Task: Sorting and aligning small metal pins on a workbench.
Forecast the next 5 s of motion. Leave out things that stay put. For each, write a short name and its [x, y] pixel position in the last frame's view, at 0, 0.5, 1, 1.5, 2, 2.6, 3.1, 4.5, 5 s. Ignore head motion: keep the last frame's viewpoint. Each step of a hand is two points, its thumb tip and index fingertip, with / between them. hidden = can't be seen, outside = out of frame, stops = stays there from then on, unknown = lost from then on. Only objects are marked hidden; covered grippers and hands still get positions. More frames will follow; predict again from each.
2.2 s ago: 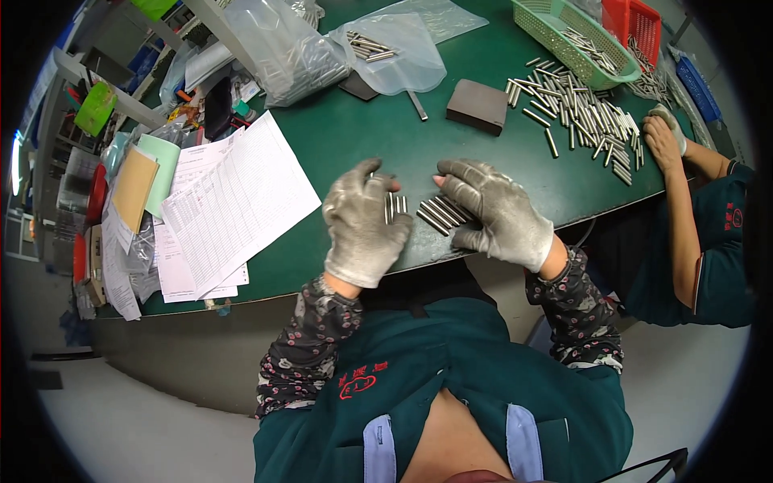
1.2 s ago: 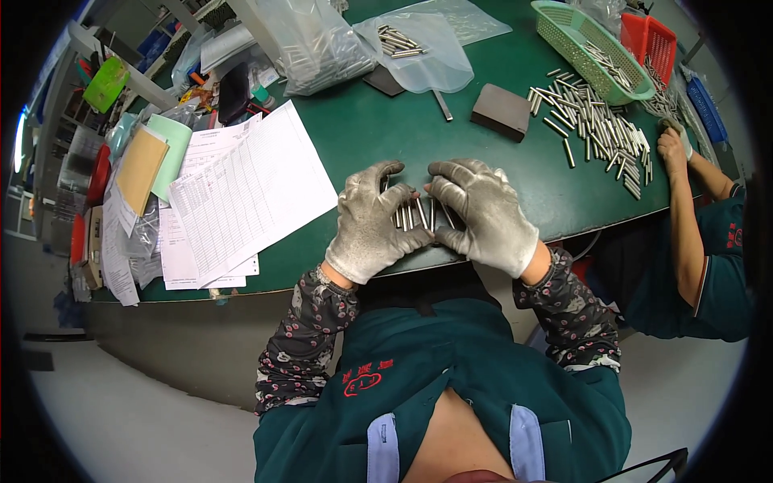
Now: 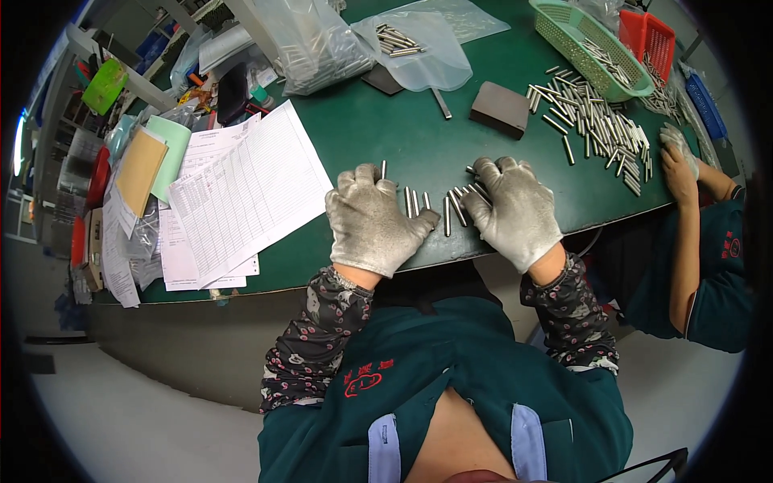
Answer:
first bunch of metal pins: [440, 206] [447, 206] [445, 213] [440, 216] [433, 218] [407, 222] [392, 218] [447, 215] [439, 219]
left hand: [420, 215]/[384, 191] [398, 217]/[407, 195] [400, 236]/[396, 195] [431, 248]/[415, 199] [372, 249]/[332, 201] [384, 250]/[364, 199] [388, 250]/[369, 201] [446, 245]/[425, 191] [424, 251]/[414, 179]
right hand: [466, 204]/[485, 170] [472, 219]/[486, 169] [483, 237]/[475, 162] [461, 239]/[449, 191] [405, 174]/[394, 171] [410, 208]/[391, 185] [401, 227]/[388, 189] [479, 233]/[463, 187] [458, 248]/[450, 177]

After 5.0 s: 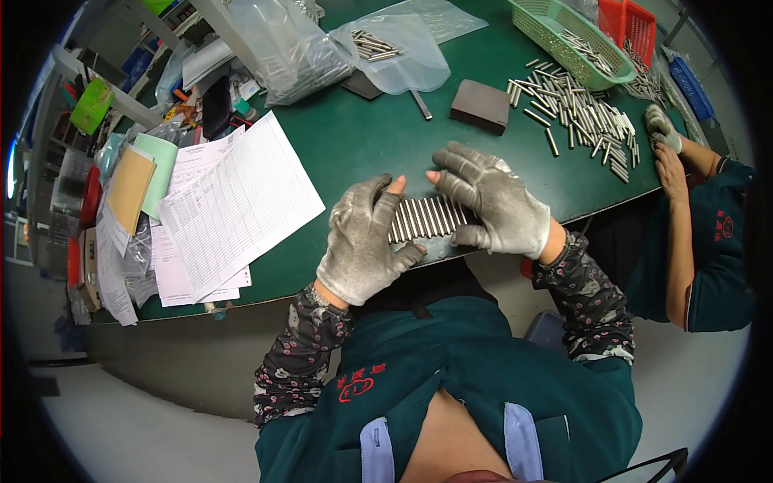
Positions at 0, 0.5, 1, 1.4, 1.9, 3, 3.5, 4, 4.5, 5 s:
first bunch of metal pins: [425, 217] [377, 228] [409, 234] hidden hidden hidden hidden [429, 224] stops
left hand: [413, 251]/[398, 180] [397, 277]/[354, 193] [433, 275]/[389, 196] [406, 280]/[351, 188] [393, 281]/[342, 191] [390, 282]/[345, 188] [395, 283]/[345, 189] [393, 286]/[351, 190] stops
right hand: [445, 246]/[434, 176] [418, 278]/[374, 223] [439, 268]/[403, 225] [432, 280]/[379, 240] [422, 286]/[372, 247] [451, 266]/[406, 229] [444, 265]/[398, 229] [457, 258]/[412, 220] stops

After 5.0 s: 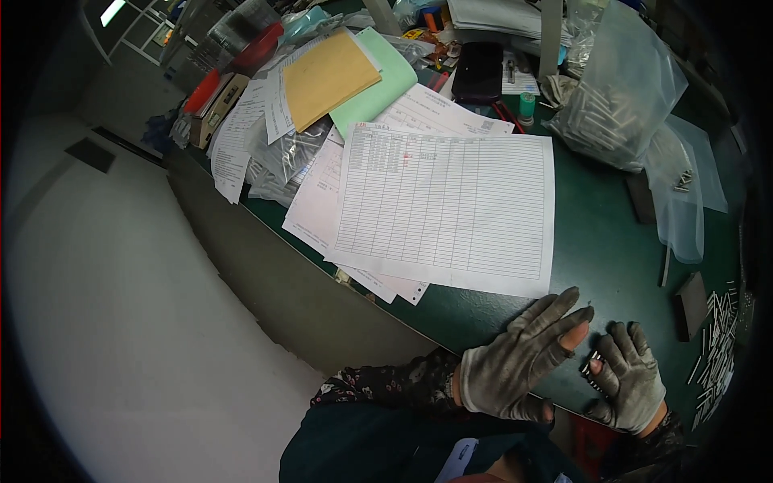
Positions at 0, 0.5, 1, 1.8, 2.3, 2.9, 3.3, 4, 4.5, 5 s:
first bunch of metal pins: [592, 373] [590, 372] [592, 371] hidden hidden [578, 361] [574, 359] [575, 351] [573, 355] [598, 352]
right hand: [584, 416]/[586, 359] [582, 413]/[585, 355] [583, 415]/[589, 355] [554, 386]/[558, 320] [553, 383]/[556, 316] [570, 403]/[576, 339] [560, 384]/[561, 322] [567, 398]/[574, 331] [558, 398]/[567, 326] [677, 368]/[667, 325]

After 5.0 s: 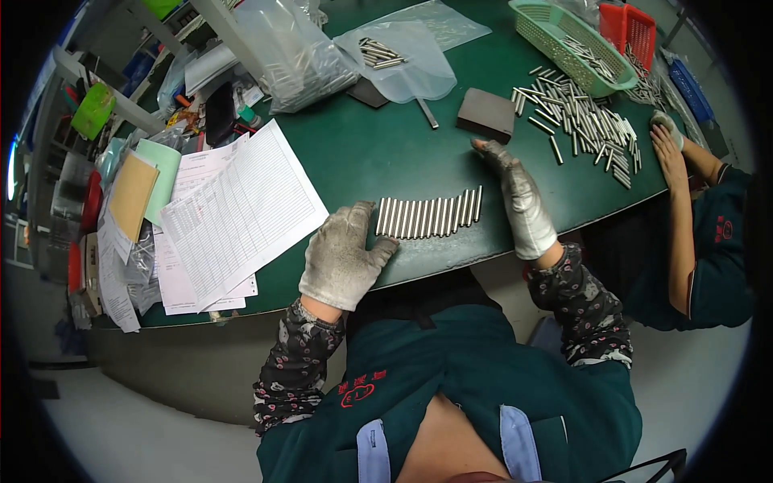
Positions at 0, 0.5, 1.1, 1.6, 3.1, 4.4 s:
first bunch of metal pins: [428, 216] [431, 214] [428, 217] [414, 218] [388, 203] [394, 203]
left hand: [386, 241]/[368, 207] [402, 232]/[384, 203] [390, 215]/[375, 214] [409, 226]/[407, 220] [408, 222]/[396, 185] [420, 226]/[416, 200]
right hand: [515, 159]/[479, 146] [515, 160]/[473, 145] [463, 177]/[448, 165] [412, 216]/[408, 201] [424, 209]/[408, 170] [394, 213]/[392, 189]

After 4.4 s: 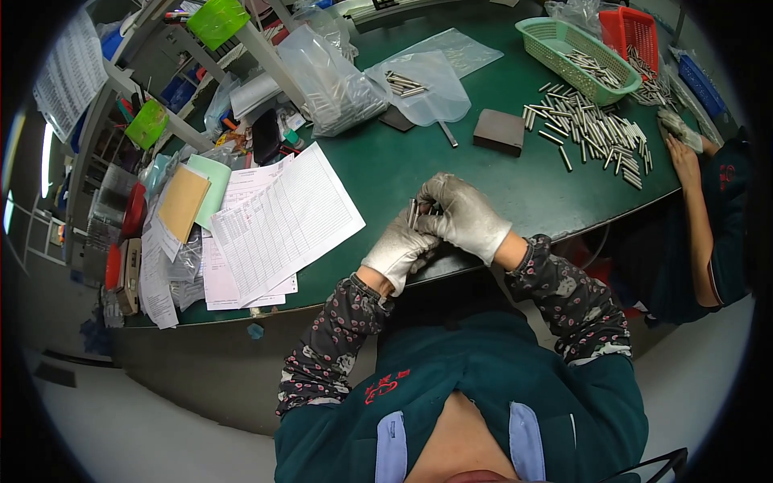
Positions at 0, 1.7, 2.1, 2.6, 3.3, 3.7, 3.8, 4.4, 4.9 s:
first bunch of metal pins: [420, 214] [498, 108] [501, 134] [473, 166] [435, 189] [440, 192] [441, 193] [436, 198] [441, 203]
dark gray block: [499, 132] [499, 132] [499, 132] [495, 140] [490, 148] [457, 174] [496, 136] [491, 153] [497, 151]
left hand: [444, 234]/[440, 211] [453, 203]/[438, 160] [481, 187]/[465, 145] [499, 180]/[474, 139] [453, 204]/[443, 166] [452, 210]/[449, 172] [454, 216]/[452, 177] [450, 215]/[442, 174] [457, 221]/[458, 190]
right hand: [421, 222]/[419, 201] [488, 98]/[492, 94] [487, 104]/[488, 108] [477, 135]/[474, 139] [478, 159]/[485, 122] [457, 199]/[439, 164] [478, 156]/[471, 127] [488, 176]/[483, 144] [441, 198]/[440, 168]

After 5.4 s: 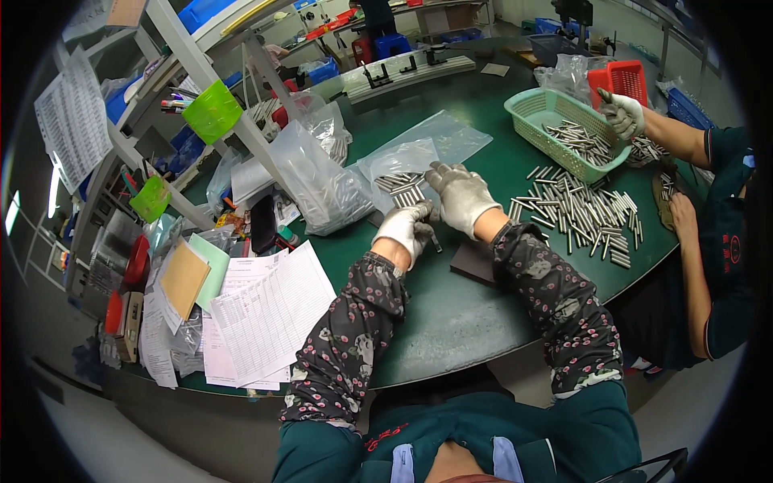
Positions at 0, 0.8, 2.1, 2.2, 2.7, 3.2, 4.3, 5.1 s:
first bunch of metal pins: [408, 198] [404, 169] stops
dark gray block: [478, 261] [482, 257] [470, 172] stops
second bunch of metal pins: [562, 208] [562, 208] [559, 212] [555, 217] [502, 263] [416, 319] [428, 306] [428, 306]
single metal pin: hidden hidden hidden hidden [561, 272] [561, 272] [508, 296] [483, 341]
left hand: [426, 205]/[427, 203] [404, 207]/[405, 194] [541, 267]/[545, 204] [541, 268]/[547, 208] [496, 293]/[497, 246] [414, 349]/[407, 312] [390, 353]/[380, 329] [433, 393]/[426, 377]
right hand: [440, 203]/[429, 183] [492, 285]/[486, 243] [542, 246]/[562, 208] [538, 249]/[552, 213] [492, 280]/[499, 254] [412, 340]/[409, 313] [519, 307]/[509, 290] [486, 343]/[474, 339]

